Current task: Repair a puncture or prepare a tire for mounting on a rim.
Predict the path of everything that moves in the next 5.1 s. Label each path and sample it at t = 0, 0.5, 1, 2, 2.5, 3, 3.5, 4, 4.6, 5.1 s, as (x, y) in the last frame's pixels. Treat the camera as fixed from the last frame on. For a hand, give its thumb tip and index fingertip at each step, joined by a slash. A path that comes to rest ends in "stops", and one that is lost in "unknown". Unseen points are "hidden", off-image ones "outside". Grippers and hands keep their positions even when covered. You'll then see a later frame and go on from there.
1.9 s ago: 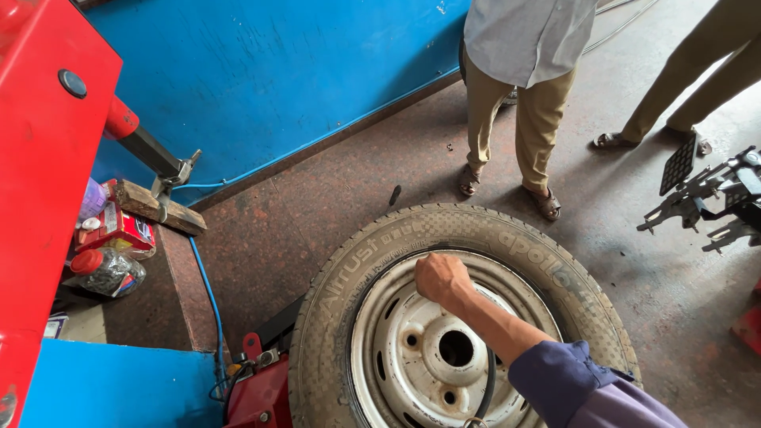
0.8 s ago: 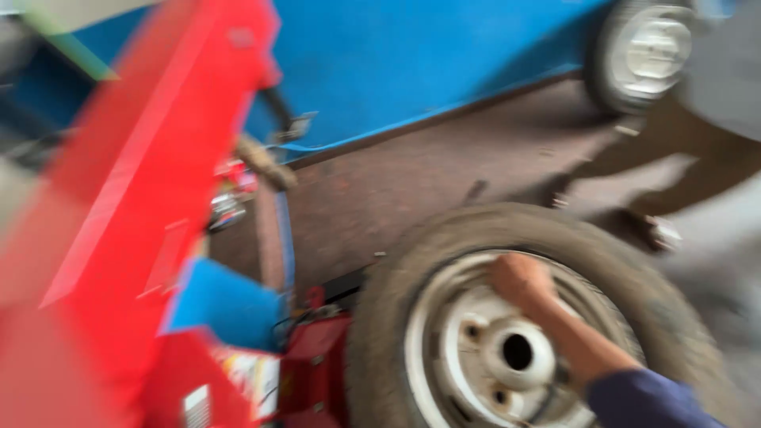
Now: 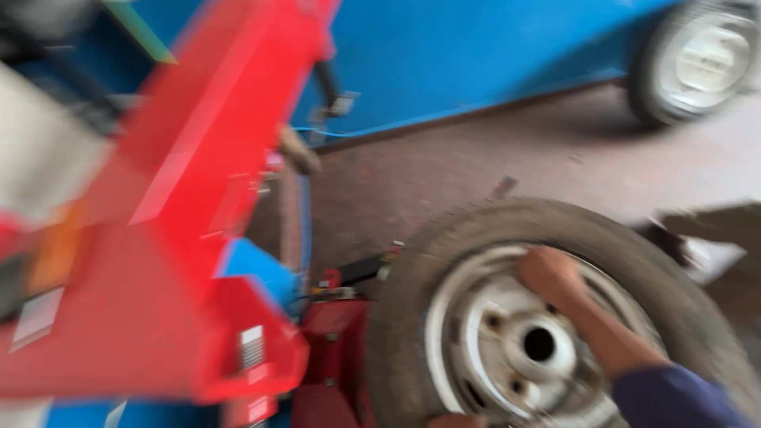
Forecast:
right hand: (527, 269)/(532, 278) (509, 271)/(512, 279) (508, 268)/(513, 279) (509, 267)/(514, 276) (508, 265)/(513, 271) stops

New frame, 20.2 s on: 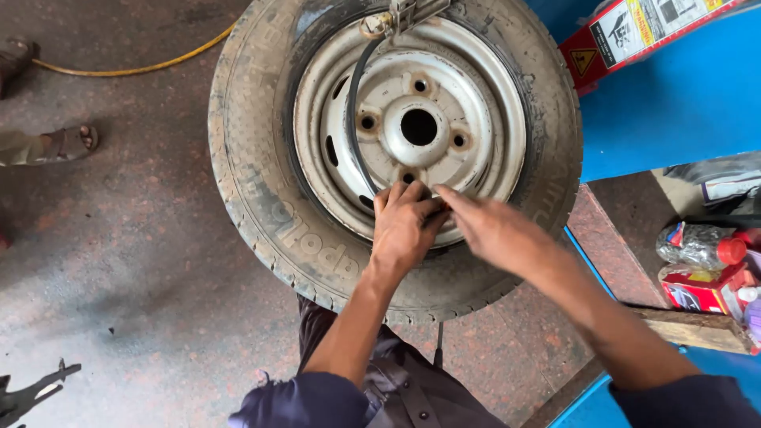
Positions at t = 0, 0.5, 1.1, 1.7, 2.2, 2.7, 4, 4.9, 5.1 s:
metal tire inflator with black hose: (392, 18) (388, 27) (390, 14) outside (386, 4) (392, 3) (393, 3) (392, 6) (387, 8)
right hand: (459, 222)/(439, 185) (444, 209)/(442, 197) (447, 210)/(445, 193) (444, 198)/(449, 188) (438, 200)/(459, 191) (437, 193)/(458, 190) (436, 196)/(454, 187) (446, 198)/(453, 187) (441, 201)/(454, 190)

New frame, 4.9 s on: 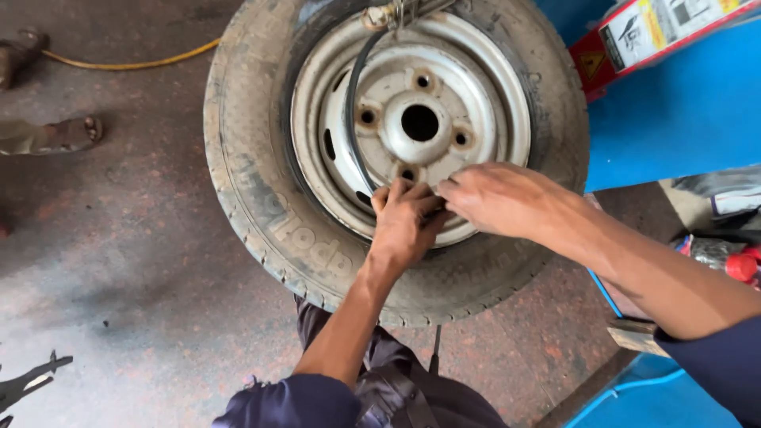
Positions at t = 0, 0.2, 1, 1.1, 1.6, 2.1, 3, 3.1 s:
metal tire inflator with black hose: (392, 12) (388, 13) (385, 21) (379, 24) (358, 48) stops
left hand: (443, 218)/(443, 202) (448, 217)/(446, 199) (448, 219)/(432, 203) (432, 229)/(415, 202) (445, 221)/(440, 219) stops
right hand: (448, 204)/(456, 194) (443, 208)/(457, 197) (469, 200)/(454, 197) (470, 200)/(456, 197) (471, 205)/(456, 202) (467, 209)/(458, 203) (476, 209)/(449, 202) (480, 212)/(455, 204)

